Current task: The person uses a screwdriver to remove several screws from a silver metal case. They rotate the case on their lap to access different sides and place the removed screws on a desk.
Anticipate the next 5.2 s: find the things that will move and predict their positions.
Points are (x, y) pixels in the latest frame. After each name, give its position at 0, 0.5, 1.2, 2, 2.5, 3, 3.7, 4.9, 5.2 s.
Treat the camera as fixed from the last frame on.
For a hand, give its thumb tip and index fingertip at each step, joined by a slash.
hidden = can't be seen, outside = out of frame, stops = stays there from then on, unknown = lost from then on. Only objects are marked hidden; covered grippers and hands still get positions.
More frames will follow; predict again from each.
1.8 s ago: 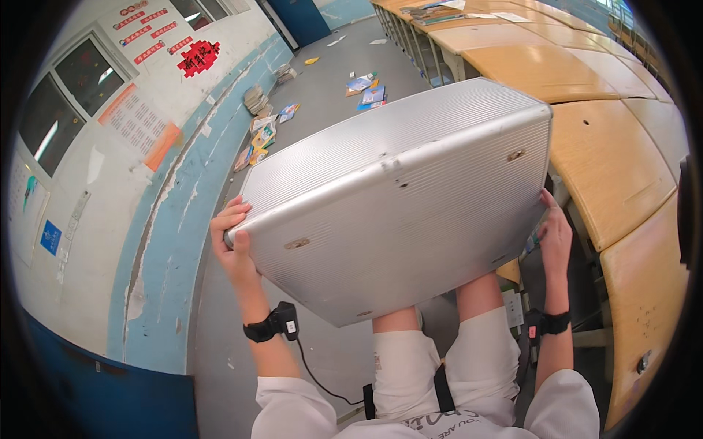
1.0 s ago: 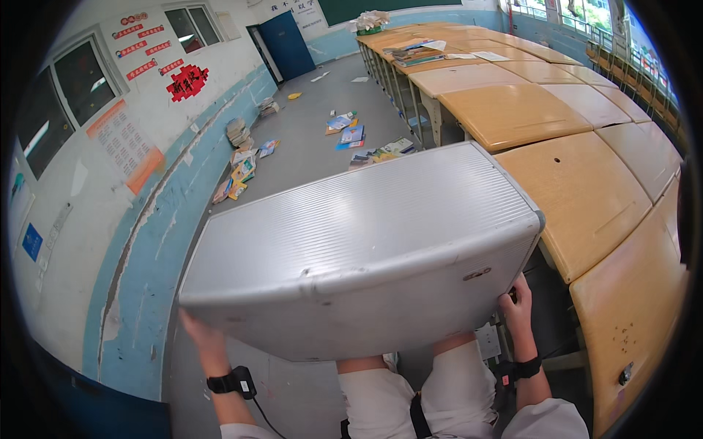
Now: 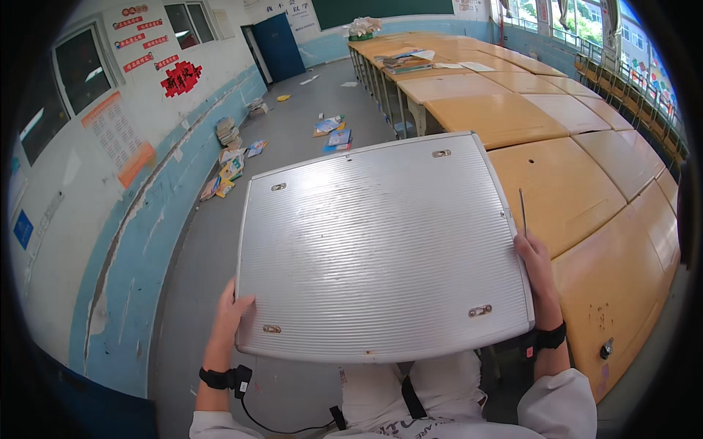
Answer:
silver ribbed metal case: (379, 255) (372, 293) (367, 311) (362, 314) (339, 313) (338, 312) (333, 314) (357, 308) (355, 307)
yellow and black screwdriver: (526, 233) (504, 257) (513, 251) (443, 279) (412, 302) (411, 302) (392, 301) (410, 286) (412, 284)
left hand: (251, 295)/(250, 275) (270, 310)/(265, 299) (271, 317)/(266, 307) (273, 315)/(270, 307) (271, 313)/(269, 306) (272, 313)/(269, 306) (270, 316)/(258, 296) (338, 374)/(332, 356) (338, 373)/(332, 356)
right hand: (515, 238)/(507, 241) (495, 256)/(491, 269) (514, 249)/(509, 245) (448, 269)/(437, 289) (401, 301)/(404, 312) (403, 297)/(405, 312) (380, 309)/(383, 313) (399, 291)/(403, 303) (400, 288)/(402, 297)

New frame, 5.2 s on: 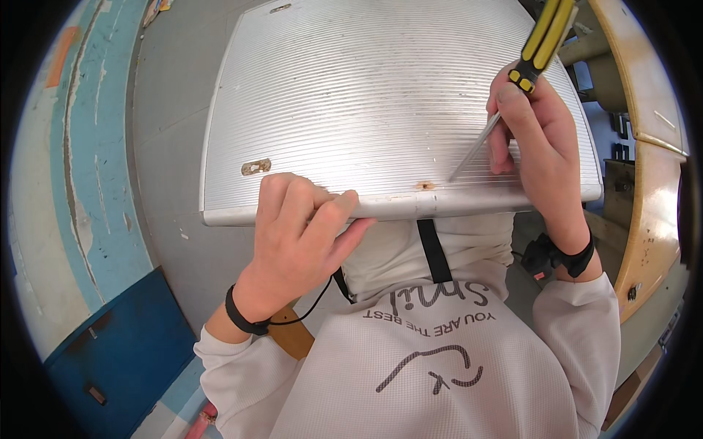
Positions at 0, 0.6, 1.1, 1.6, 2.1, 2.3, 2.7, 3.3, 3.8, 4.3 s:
silver ribbed metal case: (395, 104) (385, 100) (345, 103) (300, 100) (296, 108) (300, 106) (327, 97) (412, 111) (393, 37) (397, 40)
yellow and black screwdriver: (516, 88) (553, 140) (568, 153) (396, 189) (361, 219) (367, 217) (652, 142) (583, 210) (590, 104) (577, 69)
left hand: (356, 218)/(352, 201) (362, 218)/(355, 198) (287, 203)/(267, 159) (292, 216)/(268, 164) (298, 216)/(266, 165) (300, 216)/(269, 163) (182, 210)/(182, 153) (241, 210)/(242, 180) (208, 134)/(200, 98) (227, 89)/(215, 59)
right hand: (497, 88)/(488, 103) (494, 116)/(493, 129) (553, 133)/(536, 150) (395, 252)/(391, 195) (345, 284)/(357, 227) (352, 296)/(354, 220) (644, 143)/(641, 100) (585, 189)/(571, 173) (585, 79)/(572, 80) (564, 48)/(556, 59)

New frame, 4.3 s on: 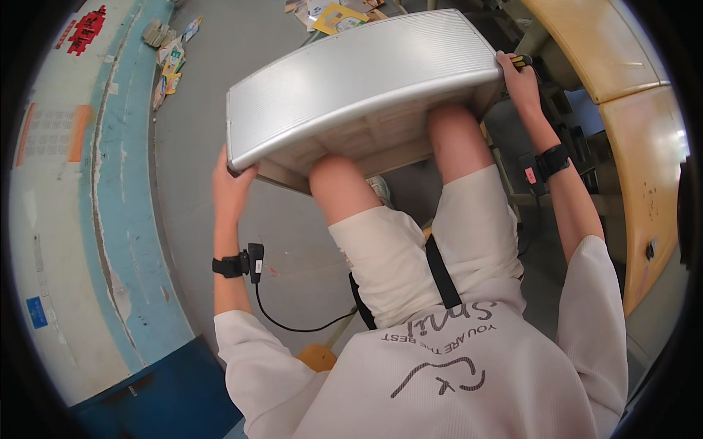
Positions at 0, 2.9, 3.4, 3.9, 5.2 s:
silver ribbed metal case: (368, 101) (347, 141) (334, 120) (350, 110) (351, 108)
yellow and black screwdriver: (516, 63) hidden hidden (584, 48) (606, 55)
left hand: (254, 162)/(240, 140) (208, 184)/(199, 174) (218, 191)/(201, 171) (236, 203)/(208, 190) (246, 217)/(209, 193)

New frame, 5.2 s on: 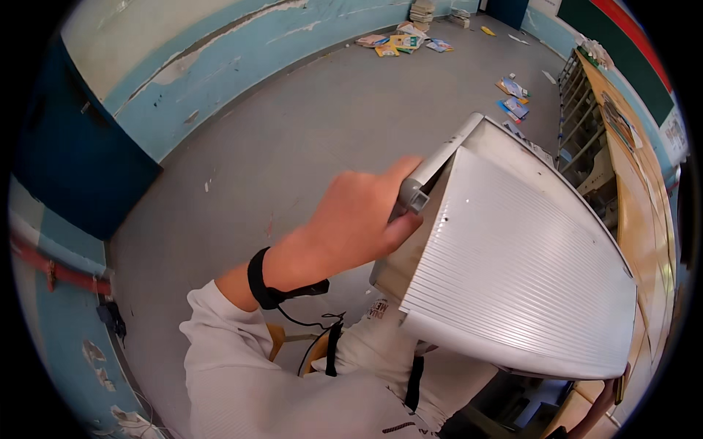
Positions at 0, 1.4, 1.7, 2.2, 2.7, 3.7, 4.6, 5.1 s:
silver ribbed metal case: (511, 252) (536, 261) (530, 257) (531, 256) (534, 258) (539, 262) (551, 267) (573, 295)
yellow and black screwdriver: (623, 379) (517, 334) (546, 324) (540, 319) (538, 275) (537, 248) (546, 255) (643, 342)
left hand: (411, 213)/(420, 161) (424, 214)/(424, 181) (425, 214)/(423, 181) (423, 203)/(421, 176) (421, 215)/(426, 181) (425, 220)/(426, 187) (426, 236)/(436, 187) (368, 199)/(376, 145)
right hand: (614, 367)/(622, 359) (492, 332)/(510, 339) (522, 317)/(532, 328) (520, 314)/(527, 324) (526, 277)/(534, 281) (530, 257)/(538, 255) (513, 276)/(540, 266) (654, 332)/(646, 329)

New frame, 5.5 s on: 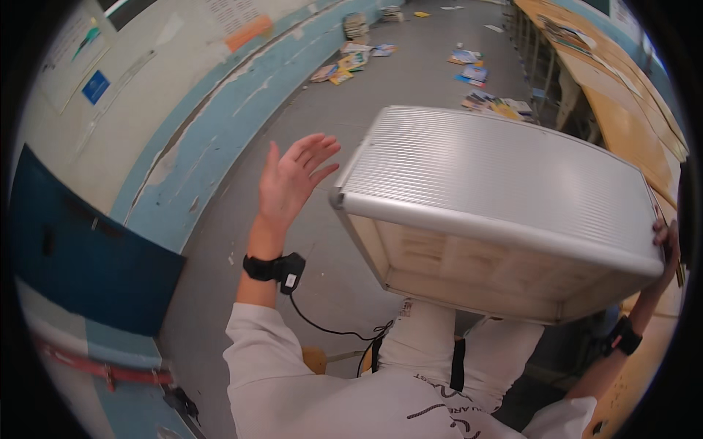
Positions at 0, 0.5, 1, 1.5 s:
yellow and black screwdriver: (662, 225) (659, 211) (667, 230) (677, 241)
left hand: (272, 140)/(323, 137) (304, 135)/(342, 98) (359, 242)/(383, 189) (403, 251)/(390, 189)
right hand: (673, 230)/(662, 218) (665, 229)/(656, 210) (678, 233)/(668, 198) unknown

